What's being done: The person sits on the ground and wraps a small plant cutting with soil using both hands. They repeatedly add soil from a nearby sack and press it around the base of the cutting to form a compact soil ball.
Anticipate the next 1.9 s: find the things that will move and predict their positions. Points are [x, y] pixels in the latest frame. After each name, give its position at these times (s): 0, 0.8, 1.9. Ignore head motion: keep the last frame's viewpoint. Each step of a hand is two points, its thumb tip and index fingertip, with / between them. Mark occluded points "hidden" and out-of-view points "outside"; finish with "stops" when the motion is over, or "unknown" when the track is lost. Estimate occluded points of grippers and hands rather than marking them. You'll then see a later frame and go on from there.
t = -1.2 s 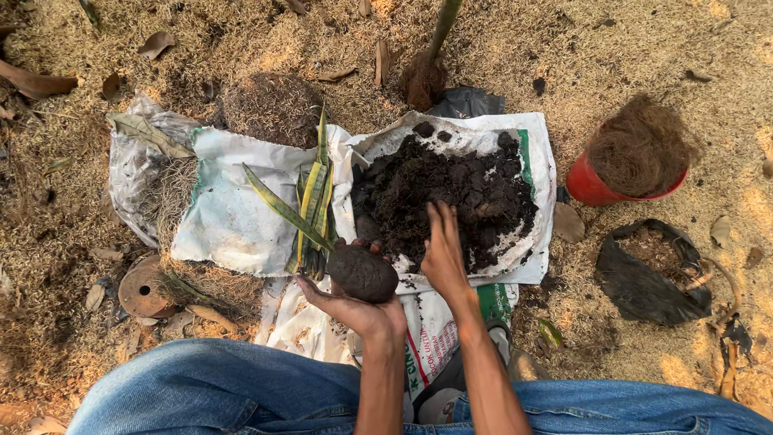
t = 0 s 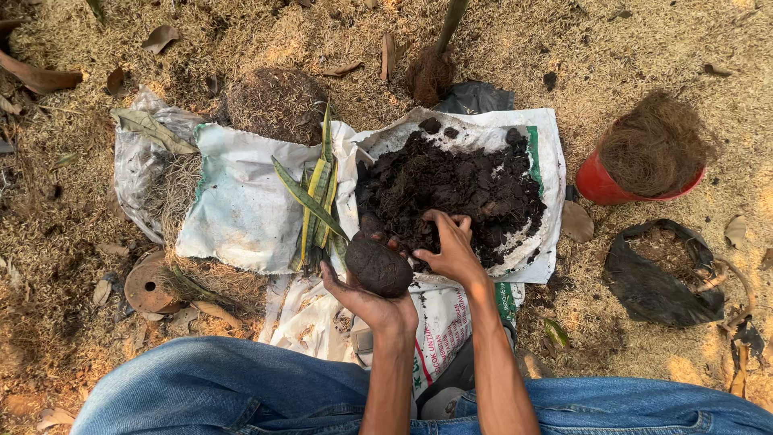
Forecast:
right hand: [410, 251]/[423, 210] [393, 223]/[413, 207] [429, 206]/[453, 196]

